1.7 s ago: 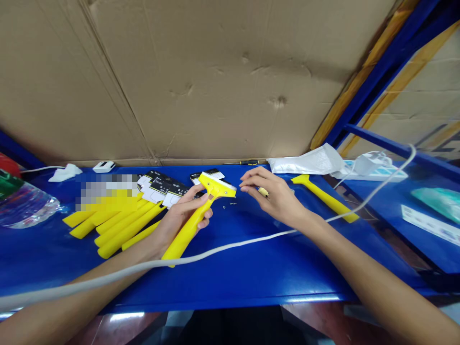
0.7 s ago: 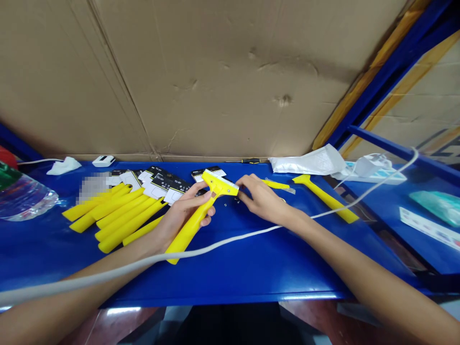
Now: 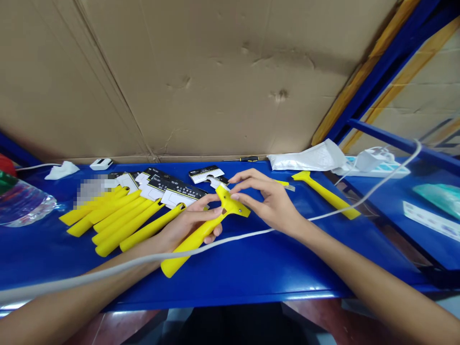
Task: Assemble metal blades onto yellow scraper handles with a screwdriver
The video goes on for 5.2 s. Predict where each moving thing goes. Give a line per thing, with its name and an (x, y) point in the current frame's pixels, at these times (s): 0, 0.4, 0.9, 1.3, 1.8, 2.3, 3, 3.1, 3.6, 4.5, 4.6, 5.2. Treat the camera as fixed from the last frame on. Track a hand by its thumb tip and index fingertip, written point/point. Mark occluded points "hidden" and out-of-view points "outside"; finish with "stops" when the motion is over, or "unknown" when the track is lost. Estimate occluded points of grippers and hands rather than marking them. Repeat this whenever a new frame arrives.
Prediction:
yellow scraper with metal blade: (205, 231) (206, 235) (206, 235) (200, 220) (194, 215) (193, 215) (192, 214) (191, 214) (194, 217) (191, 213) stops
black and yellow screwdriver: (271, 192) (271, 192) (271, 192) (265, 190) (263, 163) (263, 171) (260, 174) (260, 175) (263, 178) (253, 179) (255, 181) (250, 180)
left hand: (228, 210)/(226, 201) (230, 213)/(228, 207) (231, 212)/(228, 208) (216, 198)/(213, 189) (213, 193)/(210, 183) (210, 191)/(205, 182) (208, 191)/(205, 182) (209, 192)/(206, 181) (215, 194)/(208, 185) (208, 191)/(204, 181) stops
right hand: (234, 196)/(231, 196) (228, 203)/(231, 202) (225, 203)/(232, 203) (259, 198)/(270, 188) (263, 161)/(270, 150) (263, 172)/(274, 162) (258, 182)/(270, 161) (256, 178)/(273, 163) (254, 182)/(269, 164) (249, 191)/(262, 158) (249, 187)/(262, 163) (245, 194)/(260, 157)

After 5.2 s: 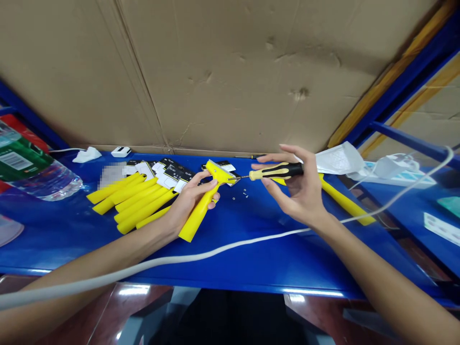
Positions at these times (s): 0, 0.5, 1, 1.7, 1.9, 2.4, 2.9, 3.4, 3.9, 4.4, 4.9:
yellow scraper with metal blade: (204, 200) (203, 200) (204, 201) (205, 205) (205, 206) (206, 208) (208, 211) (208, 210) stops
black and yellow screwdriver: (268, 172) (269, 177) (271, 172) (273, 171) stops
left hand: (221, 183)/(217, 173) (220, 181)/(217, 171) (220, 182)/(217, 173) (223, 184)/(220, 173) (223, 184)/(220, 174) (226, 187)/(222, 178) stops
right hand: (260, 187)/(279, 151) (260, 184)/(280, 156) (262, 181)/(282, 152) (268, 173)/(285, 151) (275, 175)/(288, 146) (272, 175)/(286, 147) (276, 174)/(289, 151) (275, 176)/(288, 154) (274, 176)/(289, 151) (275, 176)/(288, 151) (277, 172)/(288, 159)

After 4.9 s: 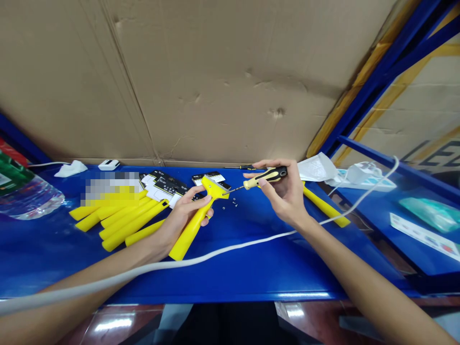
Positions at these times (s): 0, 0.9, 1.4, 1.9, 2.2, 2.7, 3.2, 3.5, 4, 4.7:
black and yellow screwdriver: (258, 180) (262, 181) (279, 175) (264, 184) (262, 184) (259, 187) (257, 186) (258, 188) (256, 185) (255, 185)
right hand: (259, 182)/(269, 169) (262, 181)/(274, 168) (286, 173)/(307, 167) (266, 185)/(283, 176) (263, 186)/(280, 176) (252, 193)/(275, 183) (256, 191)/(270, 176) (256, 188)/(265, 181) (254, 188)/(268, 172) (254, 191)/(268, 171)

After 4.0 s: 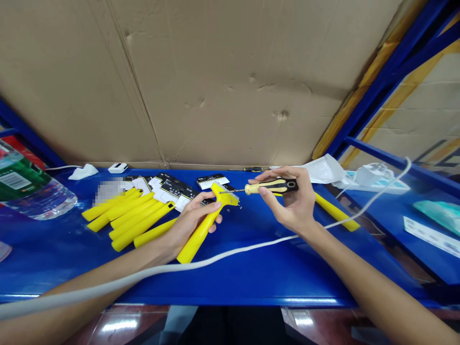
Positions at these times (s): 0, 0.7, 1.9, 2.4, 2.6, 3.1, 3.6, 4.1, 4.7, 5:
right hand: (258, 191)/(272, 175) (259, 193)/(272, 173) (253, 197)/(268, 177) (251, 199)/(268, 183) (257, 197)/(273, 178) (263, 191)/(275, 168) (261, 191)/(268, 180) (262, 179)/(269, 179) (256, 195)/(256, 184) (260, 200)/(251, 191)

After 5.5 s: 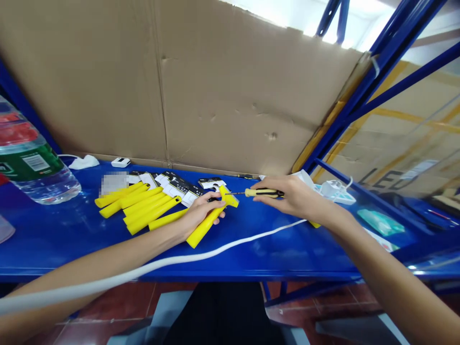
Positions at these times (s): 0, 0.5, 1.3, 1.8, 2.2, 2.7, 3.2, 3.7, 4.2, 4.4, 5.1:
black and yellow screwdriver: (257, 193) (253, 193) (256, 186) (251, 186) (253, 189) (254, 190) (260, 191) (265, 199) (275, 211) (267, 210) (263, 206)
left hand: (230, 202)/(222, 196) (227, 201)/(220, 194) (227, 203)/(222, 195) (227, 203)/(222, 196) (227, 203)/(222, 195) (229, 204)/(223, 196) (231, 205)/(225, 199) (230, 203)/(224, 198) (237, 209)/(227, 205) (233, 206)/(225, 202) (233, 207)/(225, 201)
right hand: (256, 196)/(250, 192) (249, 194)/(252, 187) (251, 185)/(259, 183) (248, 189)/(253, 178) (252, 194)/(253, 184) (251, 195)/(257, 184) (255, 194)/(269, 183) (267, 204)/(271, 191) (276, 217)/(283, 207) (268, 215)/(269, 212) (262, 210)/(268, 202)

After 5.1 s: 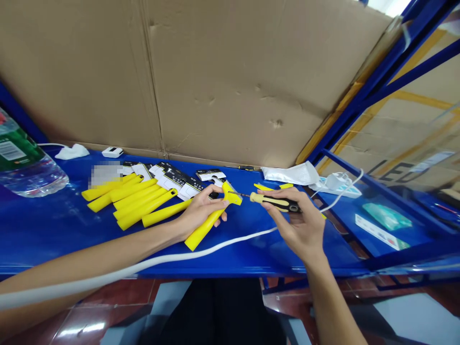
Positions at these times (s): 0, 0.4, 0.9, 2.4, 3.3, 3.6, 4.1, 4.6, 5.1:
yellow scraper with metal blade: (212, 217) (211, 212) (210, 212) (210, 211) (210, 212) (212, 213) (211, 212) (211, 211) (210, 205)
black and yellow screwdriver: (267, 200) (258, 186) (251, 174) (252, 178) (254, 178) (259, 178) (257, 175) (254, 176) (266, 169)
left hand: (233, 201)/(224, 195) (229, 196)/(220, 189) (229, 194)/(220, 190) (228, 194)/(219, 190) (230, 194)/(219, 190) (232, 196)/(220, 191) (229, 195)/(219, 190) (229, 194)/(217, 189) (226, 187)/(216, 181)
right hand: (265, 205)/(272, 196) (254, 190)/(261, 182) (245, 179)/(255, 168) (245, 183)/(255, 170) (247, 180)/(263, 171) (248, 177)/(273, 176) (259, 174)/(267, 165) (251, 174)/(260, 169) (268, 162)/(279, 164)

